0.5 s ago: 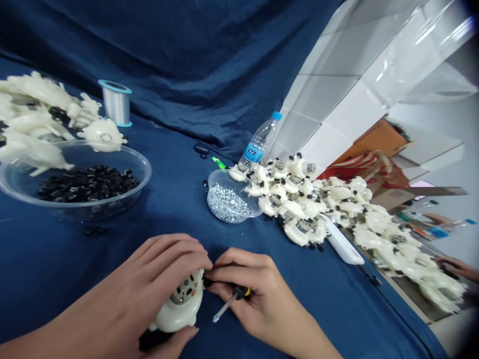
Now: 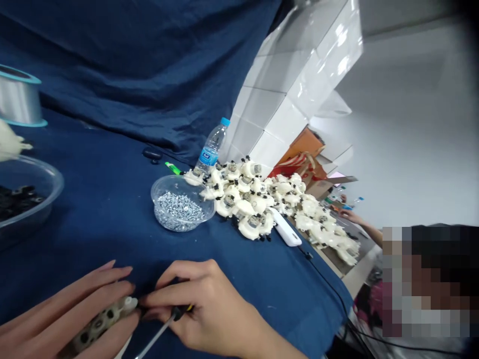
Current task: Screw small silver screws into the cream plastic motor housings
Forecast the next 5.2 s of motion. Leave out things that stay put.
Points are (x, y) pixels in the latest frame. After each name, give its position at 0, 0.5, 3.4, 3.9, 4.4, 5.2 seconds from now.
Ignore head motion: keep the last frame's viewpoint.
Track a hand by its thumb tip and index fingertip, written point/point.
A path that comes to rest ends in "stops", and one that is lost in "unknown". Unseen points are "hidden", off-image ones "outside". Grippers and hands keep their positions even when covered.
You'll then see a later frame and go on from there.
cream plastic motor housing: (99, 336) (105, 329) hidden (82, 346) (69, 338) (71, 338)
yellow-handled screwdriver: (177, 314) (180, 302) hidden (181, 296) (169, 296) (150, 308)
small black plastic clip: (141, 309) (142, 305) hidden (124, 304) hidden hidden

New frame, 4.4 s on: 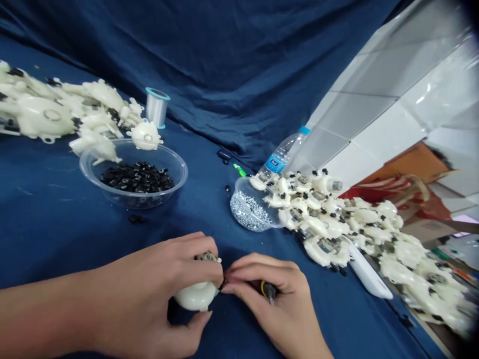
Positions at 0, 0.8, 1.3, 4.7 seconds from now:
yellow-handled screwdriver: (268, 291) (260, 294) (260, 300) (289, 260)
right hand: (224, 278)/(222, 288) (220, 280)/(211, 281) (232, 277)/(214, 279) (286, 247)/(282, 252)

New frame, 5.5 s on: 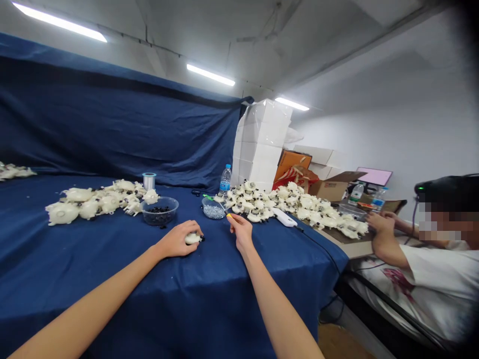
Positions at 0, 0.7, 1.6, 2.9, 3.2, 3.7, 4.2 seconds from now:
left hand: (205, 243)/(203, 237) (204, 236)/(202, 231) (203, 240)/(202, 235) (201, 241)/(200, 235) (201, 241)/(200, 235) (201, 241)/(201, 234) (201, 239)/(204, 225)
right hand: (232, 213)/(231, 213) (239, 207)/(237, 208) (224, 210)/(233, 202) (223, 212)/(232, 203) (223, 212)/(232, 203) (223, 212)/(232, 203) (218, 211)/(228, 198)

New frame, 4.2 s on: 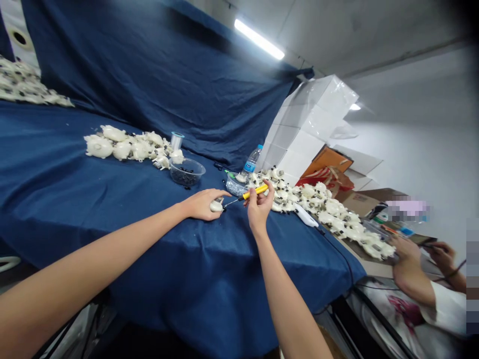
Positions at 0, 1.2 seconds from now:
cream plastic motor housing: (216, 205) (209, 196)
yellow-handled screwdriver: (251, 193) (230, 199)
left hand: (227, 211)/(232, 198) (209, 206)/(221, 189)
right hand: (253, 188)/(265, 178) (223, 209)/(228, 204)

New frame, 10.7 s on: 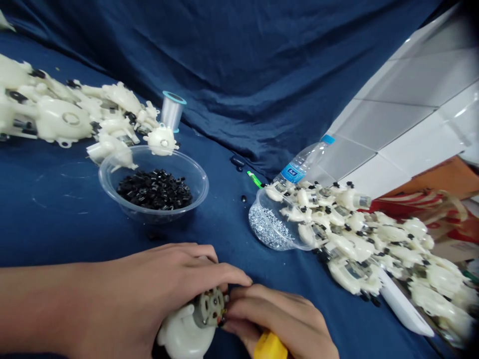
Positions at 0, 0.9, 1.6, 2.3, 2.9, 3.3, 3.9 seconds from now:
yellow-handled screwdriver: (270, 348) (263, 347) (262, 351) (244, 358) outside (245, 353) outside
left hand: outside/(246, 303) outside/(253, 293) outside/(248, 293) outside/(244, 306) outside/(246, 297) outside/(254, 283) outside/(245, 276)
right hand: (226, 318)/(225, 318) (221, 329)/(219, 322) (225, 328)/(221, 322) (224, 323)/(224, 322) (223, 326)/(227, 335) (231, 319)/(225, 321) (234, 317)/(228, 321)

